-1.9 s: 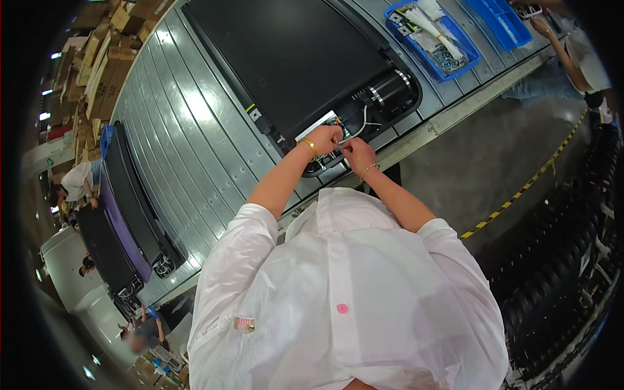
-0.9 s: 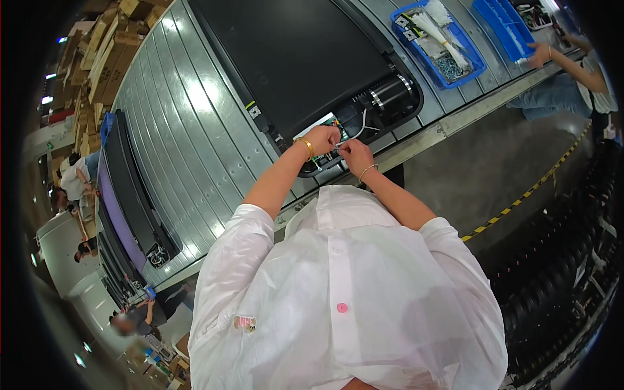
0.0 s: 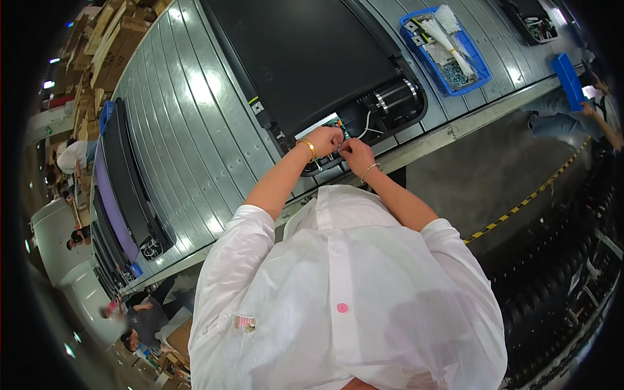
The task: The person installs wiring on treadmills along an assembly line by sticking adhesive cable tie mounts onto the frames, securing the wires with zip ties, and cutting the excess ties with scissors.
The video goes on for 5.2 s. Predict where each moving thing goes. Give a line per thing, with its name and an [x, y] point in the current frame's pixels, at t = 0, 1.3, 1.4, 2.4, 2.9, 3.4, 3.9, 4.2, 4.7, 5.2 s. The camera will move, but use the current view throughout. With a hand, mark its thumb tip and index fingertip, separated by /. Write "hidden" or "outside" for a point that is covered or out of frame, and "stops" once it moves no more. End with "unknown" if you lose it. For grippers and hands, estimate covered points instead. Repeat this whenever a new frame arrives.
left hand: [335, 147]/[337, 143] [330, 154]/[324, 150] [332, 153]/[324, 151] [330, 151]/[325, 149] stops
right hand: [341, 152]/[345, 149] [342, 142]/[339, 140] [341, 143]/[340, 141] [340, 139]/[345, 135] [344, 137]/[347, 134] [343, 133]/[341, 132] [349, 143]/[345, 137] [344, 143]/[337, 135] [336, 146]/[335, 143] [332, 142]/[335, 142]

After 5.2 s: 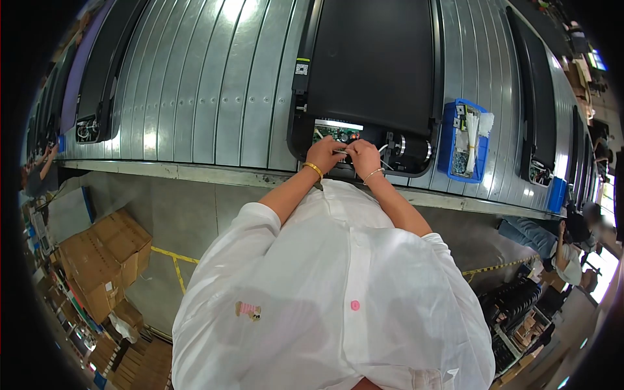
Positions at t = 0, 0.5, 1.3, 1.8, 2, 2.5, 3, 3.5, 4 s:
blue-handled scissors: [480, 159] [480, 159] [478, 165] [479, 178] [469, 207] [389, 178] [380, 187] [356, 170] [376, 181]
left hand: [343, 154]/[340, 151] [332, 154]/[333, 147] [339, 155]/[341, 149] [348, 193]/[348, 184] [370, 176]/[371, 167] [382, 153]/[379, 151] [381, 136]/[377, 134] [353, 151]/[351, 149] [335, 127]/[334, 126]
right hand: [349, 149]/[350, 151] [397, 124]/[397, 125] [482, 176]/[485, 172] [478, 184]/[483, 182] [464, 209]/[470, 206] [398, 195]/[409, 183] [385, 208]/[398, 197] [362, 186]/[375, 174] [381, 197]/[393, 188]

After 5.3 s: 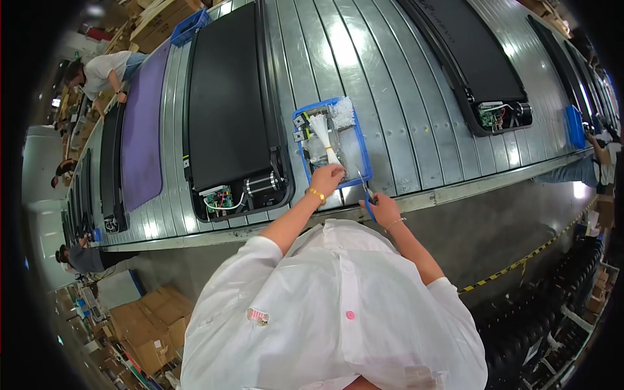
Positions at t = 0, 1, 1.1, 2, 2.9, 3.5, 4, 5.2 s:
blue parts tray: [331, 144] [331, 144] [330, 144] [344, 158] [543, 152] [552, 120] stops
blue-handled scissors: [368, 196] [558, 129] stops
white zip tie: hidden [347, 187] [364, 207] [455, 264] hidden hidden [553, 205] hidden
left hand: [341, 175]/[340, 169] [320, 162]/[331, 149] [317, 162]/[323, 150] [334, 173]/[336, 173] [541, 153]/[538, 152] [553, 120]/[551, 122] unknown
right hand: [364, 201]/[375, 199] [358, 202]/[363, 200] [380, 229]/[384, 228] [458, 282]/[456, 282] [496, 265]/[494, 265] [524, 249]/[521, 249] [557, 217]/[556, 217] [553, 244]/[550, 243]

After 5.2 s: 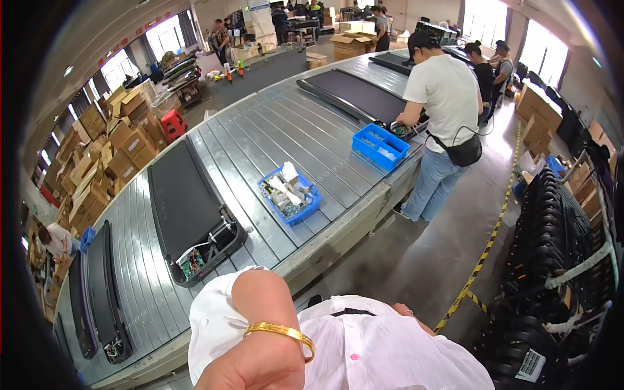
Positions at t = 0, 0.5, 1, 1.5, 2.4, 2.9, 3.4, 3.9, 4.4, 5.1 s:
white zip tie: hidden hidden hidden hidden hidden [281, 285] [225, 266] [228, 263] [197, 265] [203, 255]
left hand: outside outside [171, 309]/[192, 249] [95, 238]/[107, 250] [71, 268]/[77, 259] [217, 279]/[220, 280] [229, 265]/[230, 271] [218, 260]/[216, 266] [183, 257]/[182, 265] [153, 270]/[156, 275]
right hand: [389, 311]/[389, 311] [399, 312]/[399, 312] [385, 303]/[386, 303] [340, 299]/[343, 298] [308, 301]/[312, 300] [300, 282]/[302, 282] [237, 269]/[238, 271] [239, 265]/[242, 268] [220, 272]/[223, 273] [196, 271]/[200, 272]

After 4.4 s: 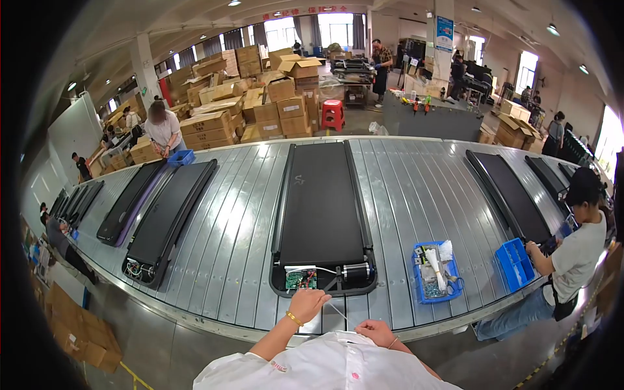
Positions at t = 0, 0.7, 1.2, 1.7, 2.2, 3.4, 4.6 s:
white zip tie: [338, 311] [340, 296] [341, 287] [337, 288] [335, 284] stops
white motor cable: [323, 269] [323, 269] [328, 268] [332, 279] [329, 287] [333, 274] [333, 274]
left hand: [330, 298]/[320, 302] [270, 275]/[268, 280] [320, 263]/[322, 263] [327, 276]/[329, 276] [329, 286]/[332, 289] [330, 278]/[329, 278] unknown
right hand: [358, 330]/[358, 331] [326, 310]/[327, 312] [352, 298]/[355, 302] [339, 291]/[342, 294] [336, 286]/[339, 288] [338, 282]/[339, 281] [340, 283]/[341, 283]

